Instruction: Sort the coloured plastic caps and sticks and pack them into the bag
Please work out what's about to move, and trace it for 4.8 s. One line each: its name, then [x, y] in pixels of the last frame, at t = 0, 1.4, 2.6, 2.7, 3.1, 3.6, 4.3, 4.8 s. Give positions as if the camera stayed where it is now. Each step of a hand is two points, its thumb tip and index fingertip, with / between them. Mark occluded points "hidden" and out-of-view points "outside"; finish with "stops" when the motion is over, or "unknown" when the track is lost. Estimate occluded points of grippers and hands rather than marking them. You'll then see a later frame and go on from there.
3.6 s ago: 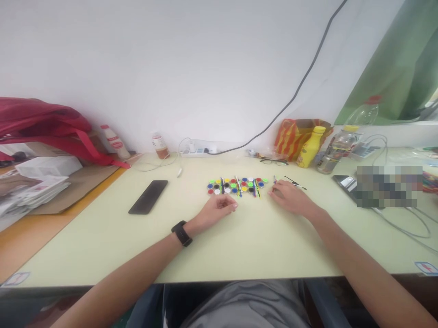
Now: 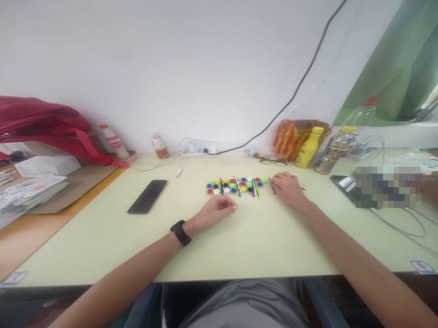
blue plastic stick: [273, 189] hidden [248, 208] [244, 209] [241, 204] [233, 210] stops
blue plastic cap: hidden hidden [241, 213] [236, 215] [233, 210] [240, 217] [236, 210] [235, 211]
left hand: [238, 209]/[236, 211] [238, 209]/[236, 212] [241, 222]/[245, 205] [241, 221]/[245, 208] [240, 217]/[241, 209] [242, 222]/[243, 201] [237, 214]/[235, 212] [237, 220]/[238, 212]
right hand: [274, 184]/[271, 186] [275, 184]/[268, 183] [260, 205]/[252, 210] [255, 208]/[246, 213] [251, 203]/[245, 206] [243, 208]/[241, 206] stops

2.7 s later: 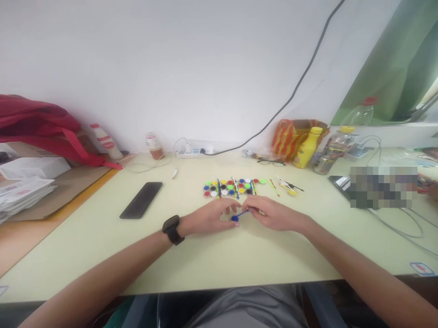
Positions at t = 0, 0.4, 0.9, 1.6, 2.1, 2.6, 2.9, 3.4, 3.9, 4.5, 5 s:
blue plastic stick: [242, 213] [240, 208] [232, 215] stops
left hand: [239, 226]/[243, 211] [238, 221]/[240, 212] [240, 226]/[242, 204] [235, 218]/[233, 216] [236, 224]/[236, 216] [226, 206]/[230, 196] [225, 201]/[228, 196] [226, 210]/[234, 201] [230, 208]/[231, 198] [228, 204]/[230, 198] [228, 205]/[230, 200]
right hand: [254, 211]/[245, 216] [250, 206]/[244, 209] [242, 211]/[239, 209] [240, 214]/[241, 211] [242, 212]/[239, 208] [256, 187]/[263, 201] [272, 179]/[271, 182] [267, 193]/[271, 190] [278, 184]/[280, 188] stops

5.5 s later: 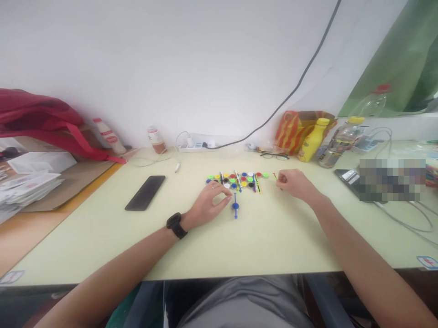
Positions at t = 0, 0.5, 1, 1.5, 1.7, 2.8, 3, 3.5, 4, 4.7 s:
green plastic stick: hidden [281, 181] [265, 219] [241, 201] [239, 200] [250, 185] [238, 205] [239, 204] [239, 209] [239, 211]
green plastic cap: [266, 175] [276, 184] [255, 224] [243, 228] [243, 228] [239, 212] stops
left hand: [230, 198]/[232, 198] [229, 198]/[230, 199] [229, 198]/[231, 200] [230, 200]/[231, 195] [233, 214]/[234, 200] [237, 210]/[234, 195] [238, 211]/[237, 199] [234, 207]/[240, 204] [230, 213]/[241, 211] [236, 221]/[241, 213]
right hand: [281, 184]/[283, 186] [293, 186]/[296, 188] [278, 215]/[277, 219] [256, 201]/[258, 205] [244, 204]/[244, 203] [258, 188]/[259, 191] [246, 205]/[249, 211] [247, 202]/[249, 208] [241, 210]/[244, 208] [243, 208]/[247, 209]

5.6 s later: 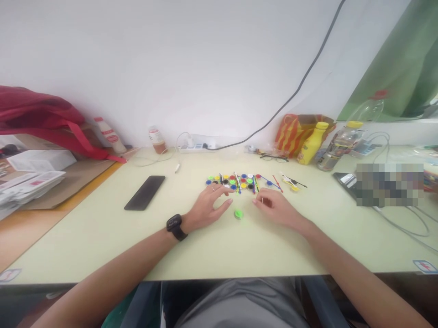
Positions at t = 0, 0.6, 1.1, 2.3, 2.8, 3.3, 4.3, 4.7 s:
light blue earbud case: [250, 149] [250, 149] [250, 149] [253, 140] [272, 131] [320, 157] [350, 207] [352, 202]
left hand: [230, 201]/[235, 194] [228, 199]/[232, 192] [226, 199]/[231, 192] [224, 198]/[230, 192] [225, 198]/[230, 192] [238, 195]/[243, 188] [358, 221]/[348, 212] [337, 211]/[340, 214]
right hand: [254, 200]/[263, 209] [269, 197]/[273, 204] [261, 154]/[256, 154] [253, 136]/[255, 138] [280, 128]/[274, 131] [328, 156]/[321, 159] [355, 211]/[356, 208] [345, 212]/[356, 209]

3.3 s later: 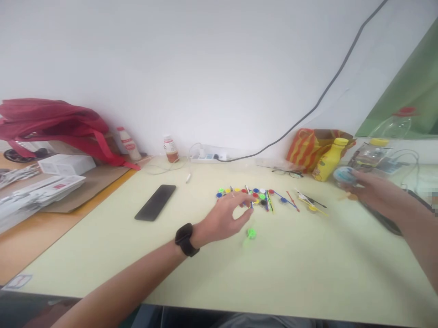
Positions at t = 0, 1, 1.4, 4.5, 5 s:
light blue earbud case: [346, 176] [395, 241] [401, 237] [422, 263] [397, 246]
left hand: [254, 212]/[259, 204] [400, 256]/[385, 242] [371, 240]/[374, 243] [435, 295]/[390, 235] [407, 272]/[368, 226]
right hand: [351, 173]/[343, 176] [394, 242]/[393, 237] [382, 243]/[394, 240] unknown

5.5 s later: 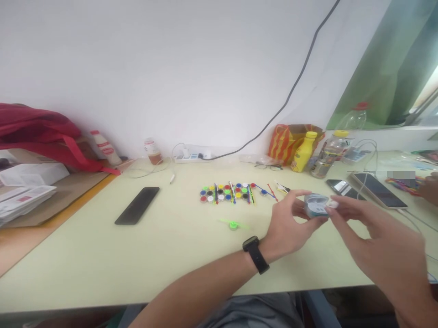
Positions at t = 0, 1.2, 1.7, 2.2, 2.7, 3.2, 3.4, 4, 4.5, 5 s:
green plastic stick: [233, 225] [233, 225] [233, 225] [233, 225] [233, 225] [232, 213] [229, 218] [231, 211] [233, 214] [236, 221]
green plastic cap: [233, 225] [233, 225] [233, 225] [233, 225] [233, 225] [231, 214] [231, 215] [230, 209] [232, 213] [232, 216]
light blue earbud case: [318, 206] [302, 160] [267, 159] [253, 158] stops
left hand: [337, 223]/[316, 196] [263, 183]/[258, 169] [193, 185]/[193, 183] [198, 189]/[199, 189] [232, 236]/[236, 219] [230, 218]/[230, 210] [227, 210]/[234, 209] [230, 215]/[228, 207] [230, 219]/[229, 211] [232, 227]/[229, 219]
right hand: [336, 211]/[333, 197] [301, 167]/[303, 158] unknown

